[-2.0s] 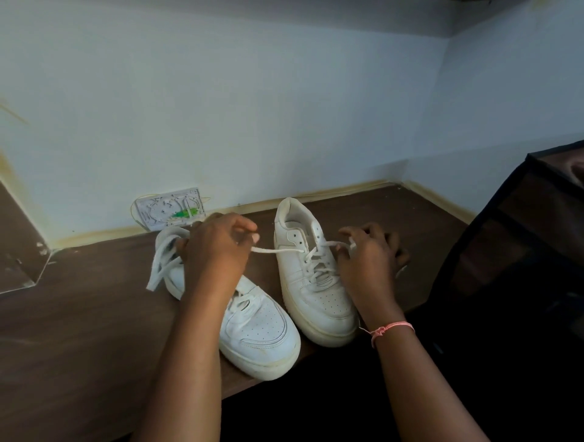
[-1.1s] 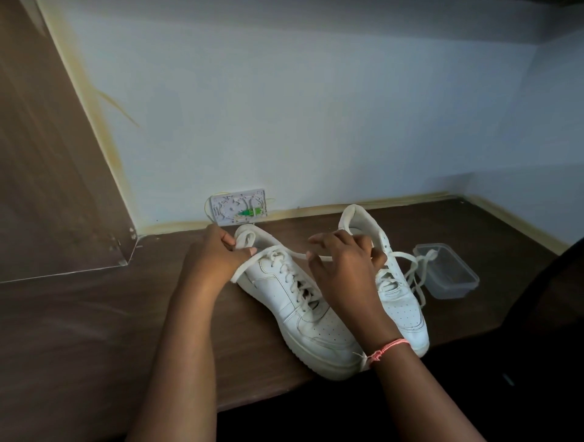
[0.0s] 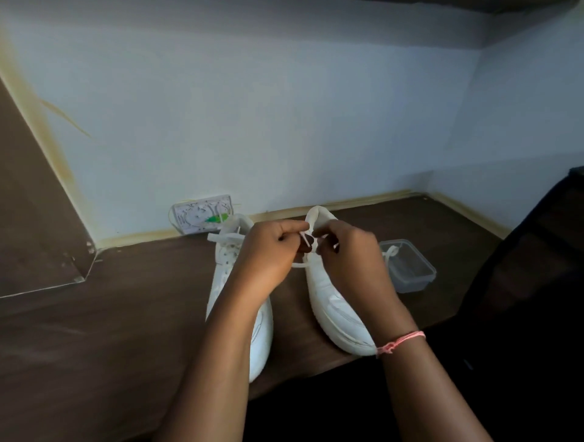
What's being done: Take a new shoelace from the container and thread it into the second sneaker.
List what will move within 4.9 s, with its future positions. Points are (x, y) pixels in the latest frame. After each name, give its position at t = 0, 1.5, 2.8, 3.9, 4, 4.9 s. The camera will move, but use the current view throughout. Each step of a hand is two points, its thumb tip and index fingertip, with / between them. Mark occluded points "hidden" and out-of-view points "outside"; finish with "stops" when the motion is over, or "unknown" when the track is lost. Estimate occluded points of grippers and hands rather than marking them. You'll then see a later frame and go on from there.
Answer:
white shoelace: (306, 244) (341, 252) (360, 239) (358, 250) stops
white sneaker, partly laced: (330, 292) (346, 285) (354, 285) (349, 285) stops
left hand: (291, 237)/(312, 225) (338, 246)/(340, 241) (351, 239)/(350, 233) (324, 244)/(338, 236) stops
right hand: (324, 241)/(314, 233) (348, 246)/(351, 243) (369, 223)/(363, 217) (404, 231)/(399, 231) (429, 241)/(424, 237) (395, 241)/(396, 226)

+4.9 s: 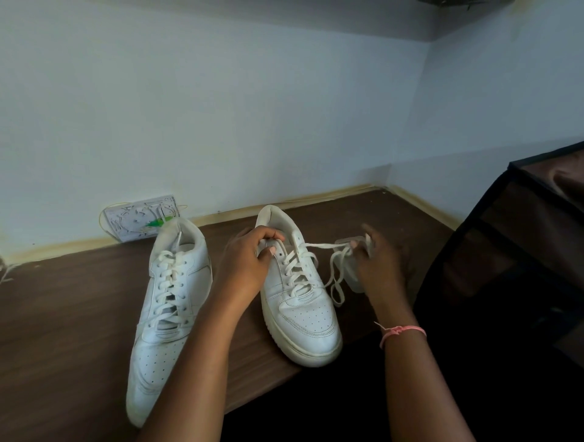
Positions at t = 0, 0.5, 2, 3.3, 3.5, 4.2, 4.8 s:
white shoelace: (310, 253) (304, 257) (361, 247) (302, 258) (303, 253) (303, 263) (286, 266)
white sneaker, partly laced: (297, 291) (298, 291) (299, 298) (299, 298) (299, 298) (299, 298) (285, 294)
left hand: (274, 247)/(286, 237) (283, 243)/(296, 237) (373, 264)/(372, 247) (288, 222)/(295, 226) (288, 218)/(295, 215) (281, 231)/(292, 218) (272, 254)/(281, 242)
right hand: (349, 239)/(351, 224) (319, 251)/(317, 247) (365, 212)/(353, 216) (284, 228)/(288, 207) (307, 230)/(305, 228) (308, 233)/(306, 233) (298, 261)/(296, 262)

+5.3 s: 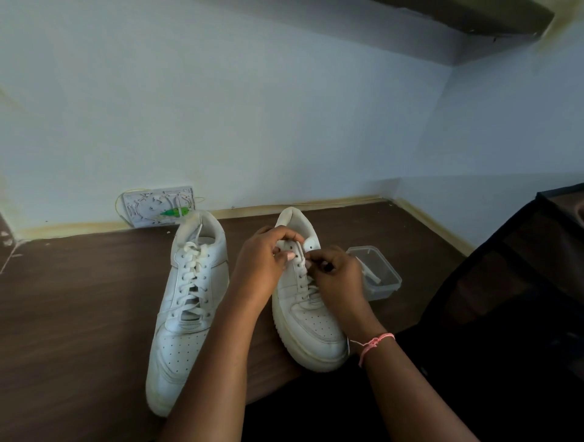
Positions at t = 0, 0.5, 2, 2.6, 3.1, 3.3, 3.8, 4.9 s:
white shoelace: (304, 269) (302, 267) (296, 258) (292, 255) (308, 264) (308, 266) (315, 266) (276, 277)
white sneaker, partly laced: (304, 293) (302, 292) (307, 292) (317, 293) (316, 295) (314, 294) (319, 296) (326, 316)
left hand: (293, 254)/(303, 240) (296, 262)/(304, 236) (192, 229)/(194, 216) (147, 205)/(143, 210) (296, 247)/(291, 247) (292, 246)/(290, 249) (289, 242)/(284, 253) (285, 226)/(276, 249)
right hand: (306, 264)/(302, 259) (310, 259)/(301, 251) (292, 297)/(345, 253) (290, 297)/(347, 250) (324, 257)/(325, 242) (326, 255)/(323, 254) (353, 263)/(349, 261) (267, 247)/(274, 244)

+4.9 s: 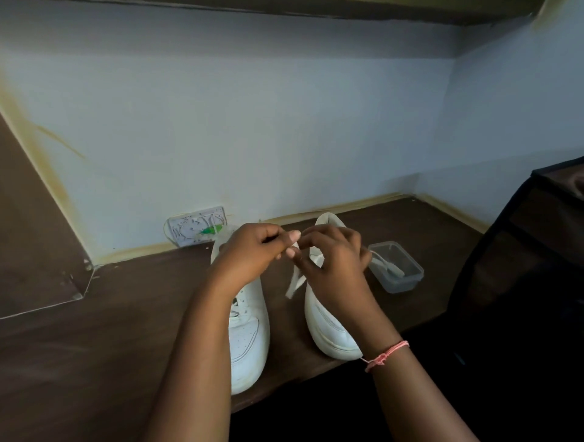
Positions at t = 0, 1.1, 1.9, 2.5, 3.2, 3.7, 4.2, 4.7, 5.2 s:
white shoelace: (297, 273) (315, 278) (331, 277) (333, 283) (334, 282) (340, 261) (359, 246) (353, 248) (340, 258)
white sneaker, partly laced: (321, 301) (321, 301) (338, 287) (342, 288) (339, 289) (339, 289) (345, 292) (339, 290) (337, 289)
left hand: (300, 229)/(296, 250) (315, 234)/(315, 234) (334, 246)/(337, 241) (334, 245)/(337, 241) (337, 245)/(343, 241) (347, 236)/(350, 223) (376, 199)/(377, 193) (324, 241)/(346, 230) (330, 245)/(336, 243)
right hand: (287, 249)/(294, 246) (326, 231)/(333, 245) (339, 248)/(349, 241) (342, 243)/(347, 239) (342, 248)/(347, 240) (376, 227)/(375, 227) (359, 230)/(355, 228) (404, 225)/(399, 203) (372, 241)/(371, 242)

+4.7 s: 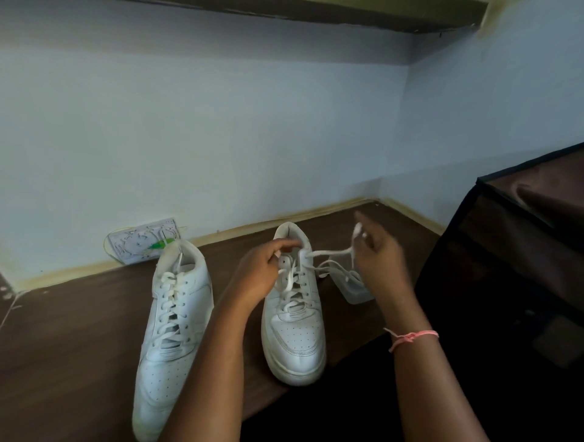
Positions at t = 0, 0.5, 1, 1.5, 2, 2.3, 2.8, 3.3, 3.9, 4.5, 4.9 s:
white shoelace: (310, 261) (298, 271) (305, 264) (337, 265) (325, 256) (333, 253) (327, 260) (291, 266) (297, 264) (299, 279) (300, 277)
left hand: (281, 254)/(303, 241) (287, 257)/(292, 256) (285, 256)/(290, 256) (325, 279)/(327, 270) (312, 237)/(317, 252) (297, 241)/(304, 242) (309, 238)/(317, 246) (285, 222)/(282, 251) (284, 236)/(293, 237) (289, 230)/(277, 222) (288, 230)/(284, 221)
right hand: (361, 234)/(355, 211) (330, 252)/(329, 253) (382, 235)/(379, 235) (367, 268)/(366, 234) (333, 261)/(335, 265) (382, 234)/(377, 225) (338, 241)/(328, 233) (332, 217)/(310, 200) (319, 224)/(313, 226) (293, 237)/(291, 232) (292, 233)/(294, 228)

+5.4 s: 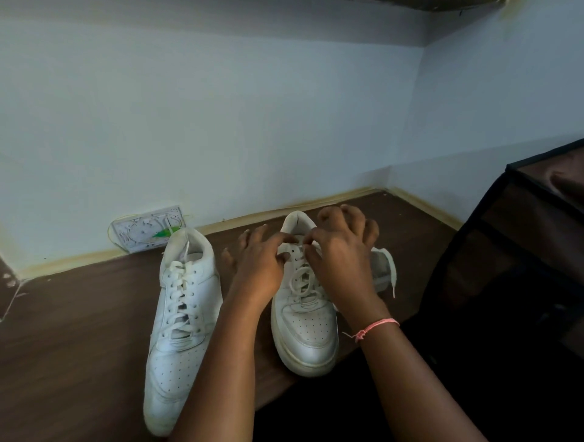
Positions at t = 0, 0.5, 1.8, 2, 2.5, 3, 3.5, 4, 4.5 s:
white shoelace: (304, 276) (308, 271) (306, 275) (300, 274) (298, 259) (303, 256) (301, 256) (298, 251) (293, 237)
left hand: (286, 250)/(295, 235) (286, 255)/(285, 243) (286, 252)/(286, 252) (273, 247)/(277, 248) (232, 226)/(235, 223) (231, 224)/(234, 227) (294, 254)/(292, 271) (270, 220)/(279, 213) (287, 218)/(296, 217)
right hand: (309, 250)/(311, 243) (301, 242)/(304, 237) (295, 249)/(285, 250) (299, 250)/(304, 227) (288, 277)/(322, 251) (316, 290)/(318, 262) (316, 275)/(317, 258) (308, 226)/(309, 238) (287, 232)/(287, 241)

